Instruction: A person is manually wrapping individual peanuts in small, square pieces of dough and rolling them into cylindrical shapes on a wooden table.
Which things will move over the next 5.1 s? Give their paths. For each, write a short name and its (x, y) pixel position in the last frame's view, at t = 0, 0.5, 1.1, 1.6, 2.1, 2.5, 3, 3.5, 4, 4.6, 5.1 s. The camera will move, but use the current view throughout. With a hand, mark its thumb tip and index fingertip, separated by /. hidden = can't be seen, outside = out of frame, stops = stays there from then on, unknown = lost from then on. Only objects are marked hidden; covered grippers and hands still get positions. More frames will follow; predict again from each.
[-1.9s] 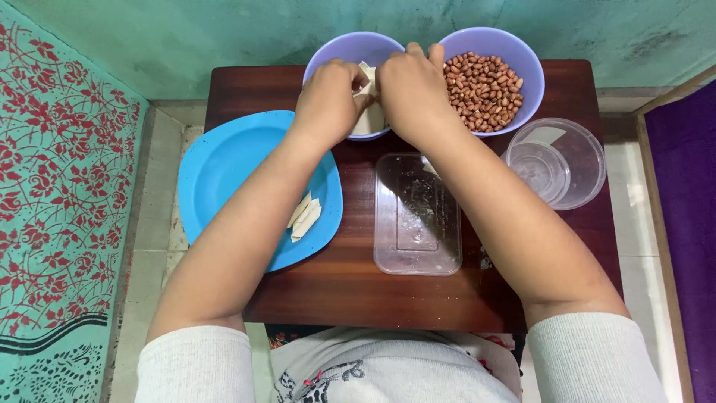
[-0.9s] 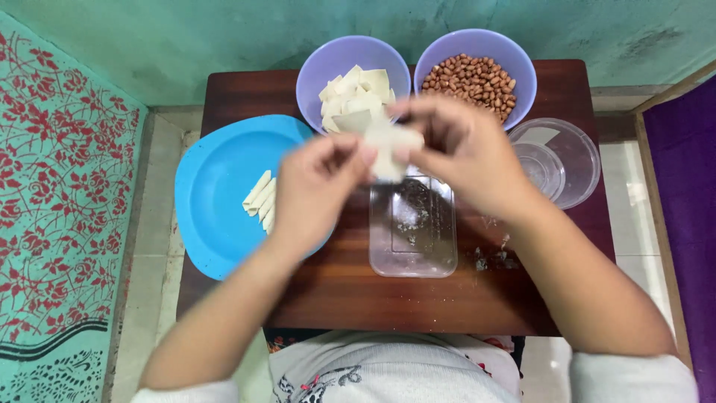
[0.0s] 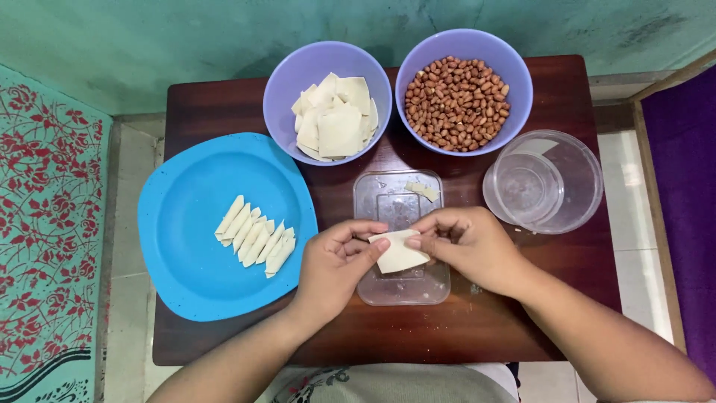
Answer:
square piece of dough: (398, 251) (404, 257) (396, 251) (399, 240) (413, 250) (413, 242) (397, 235) (405, 237) (407, 250) (404, 254) (404, 257)
left hand: (386, 246)/(385, 228) (388, 249)/(392, 237) (390, 248)/(390, 236) (389, 252)/(379, 206) (392, 254)/(395, 240) (378, 239)/(382, 235) (390, 251)/(396, 249) (392, 253)/(397, 234) (390, 253)/(394, 234) (388, 247)/(391, 234) (389, 252)/(389, 237)
right hand: (415, 245)/(409, 235) (414, 246)/(407, 238) (412, 257)/(407, 243) (436, 230)/(409, 203) (415, 256)/(415, 238) (418, 243)/(419, 234) (398, 277)/(401, 256) (411, 249)/(405, 204) (415, 248)/(409, 232) (414, 242)/(407, 232) (416, 242)/(410, 233)

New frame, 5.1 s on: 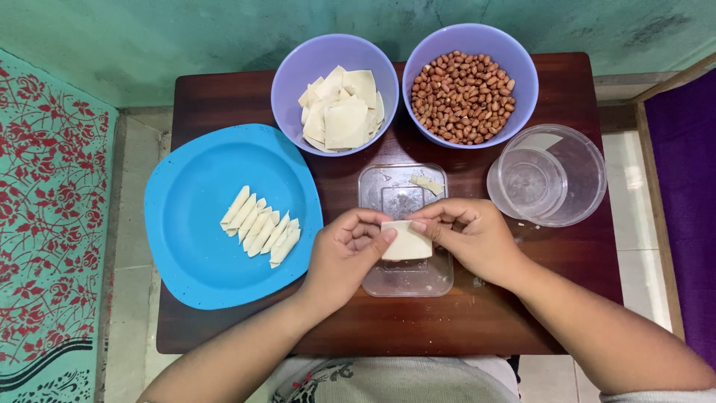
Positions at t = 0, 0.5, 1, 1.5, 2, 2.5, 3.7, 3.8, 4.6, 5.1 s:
square piece of dough: (406, 241) (405, 223) (404, 227) (406, 231) (406, 244) (409, 232) (406, 241) stops
left hand: (390, 236)/(390, 222) (399, 243)/(390, 211) (392, 236)/(392, 217) (388, 231)/(391, 214) (392, 234)/(396, 222) (393, 236)/(394, 219) (392, 239)/(397, 209) stops
right hand: (417, 226)/(411, 218) (413, 244)/(407, 199) (421, 231)/(417, 217) (417, 237)/(413, 210) (418, 236)/(412, 222) (426, 237)/(419, 220) (422, 236)/(407, 199) (422, 235)/(410, 202) stops

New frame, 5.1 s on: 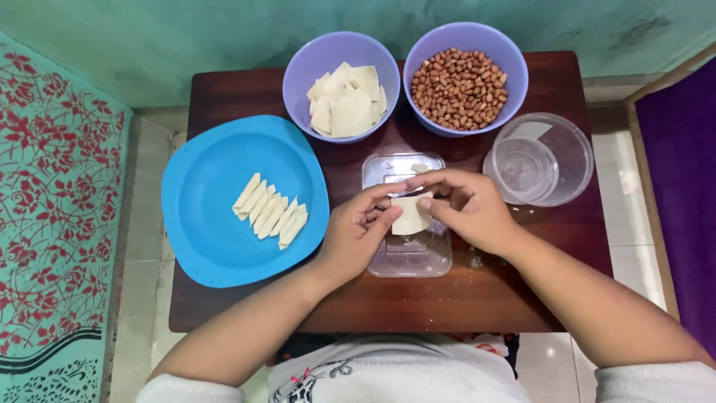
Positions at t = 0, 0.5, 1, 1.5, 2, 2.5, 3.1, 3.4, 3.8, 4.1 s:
left hand: (398, 210)/(403, 186) (399, 209)/(404, 186) (395, 208)/(400, 182) (405, 215)/(400, 180) (403, 217)/(399, 181) (402, 215)/(399, 183) (408, 221)/(407, 211) (397, 206)/(398, 180) (400, 210)/(394, 170) (398, 211)/(393, 173)
right hand: (423, 205)/(413, 180) (424, 205)/(411, 182) (423, 216)/(415, 187) (417, 212)/(413, 185) (420, 211)/(415, 187) (419, 206)/(414, 181) (418, 208)/(414, 203) (410, 225)/(407, 214) (415, 211)/(416, 163) (419, 204)/(418, 163)

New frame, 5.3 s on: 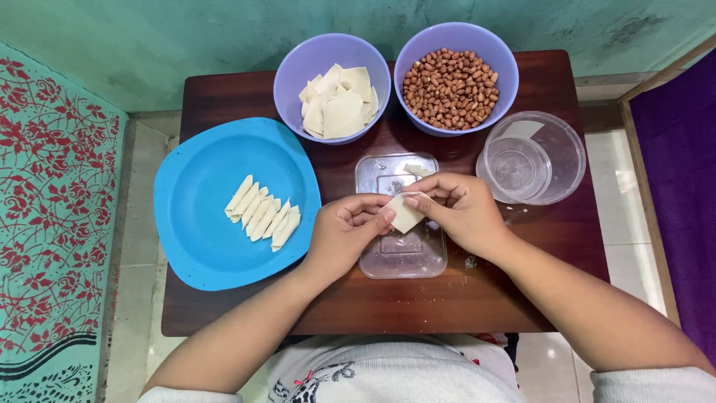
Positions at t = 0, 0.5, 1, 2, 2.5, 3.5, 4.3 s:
square piece of dough: (406, 212) (403, 201) (400, 201) (397, 226) (393, 212) (396, 223) (395, 202)
left hand: (389, 217)/(391, 201) (383, 204)/(385, 198) (393, 218)/(389, 209) (386, 209)/(391, 211) (382, 203)/(386, 198) (391, 209)/(398, 200) (378, 202)/(384, 187)
right hand: (412, 201)/(407, 188) (399, 229)/(398, 173) (407, 212)/(401, 175) (409, 210)/(404, 213) (408, 219)/(410, 200) (397, 230)/(400, 182) (408, 209)/(405, 191)

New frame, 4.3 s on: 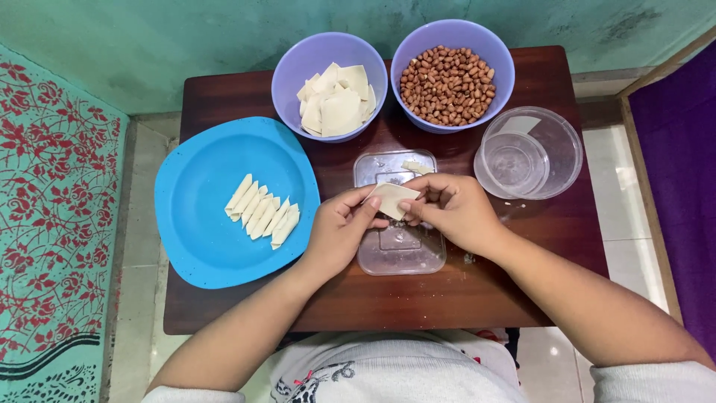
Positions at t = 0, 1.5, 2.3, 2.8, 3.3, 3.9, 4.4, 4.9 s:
square piece of dough: (393, 200) (402, 209) (400, 201) (398, 200) (390, 215) (397, 189) (403, 194) (399, 202)
left hand: (376, 200)/(382, 185) (386, 205)/(395, 207) (376, 194)/(386, 193) (389, 209)/(391, 200) (378, 200)/(388, 198) (378, 193)/(388, 193) (385, 201)/(386, 186) (381, 210)/(385, 189)
right hand: (407, 207)/(403, 189) (407, 201)/(403, 192) (403, 209)/(403, 207) (403, 216)/(402, 205) (402, 209)/(403, 196) (406, 198)/(411, 204) (403, 215)/(406, 211) (412, 204)/(409, 180)

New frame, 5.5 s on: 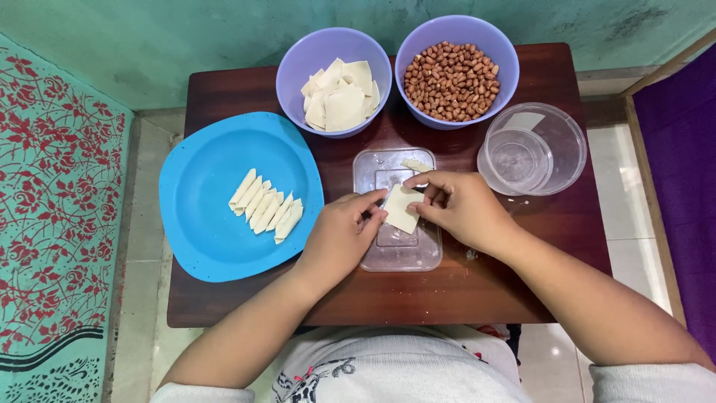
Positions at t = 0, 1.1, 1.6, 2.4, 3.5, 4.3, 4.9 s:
peanut: hidden hidden hidden hidden hidden (413, 195) (400, 220)
left hand: (380, 215)/(387, 190) (381, 219)/(388, 193) (386, 221)/(389, 218) (403, 231)/(408, 217) (415, 79)/(418, 81) (410, 197)/(408, 187) (397, 222)/(396, 220)
right hand: (417, 209)/(409, 186) (429, 203)/(422, 196) (417, 210)/(412, 202) (418, 208)/(411, 201) (452, 79)/(448, 76) (424, 198)/(419, 191) (410, 226)/(407, 221)

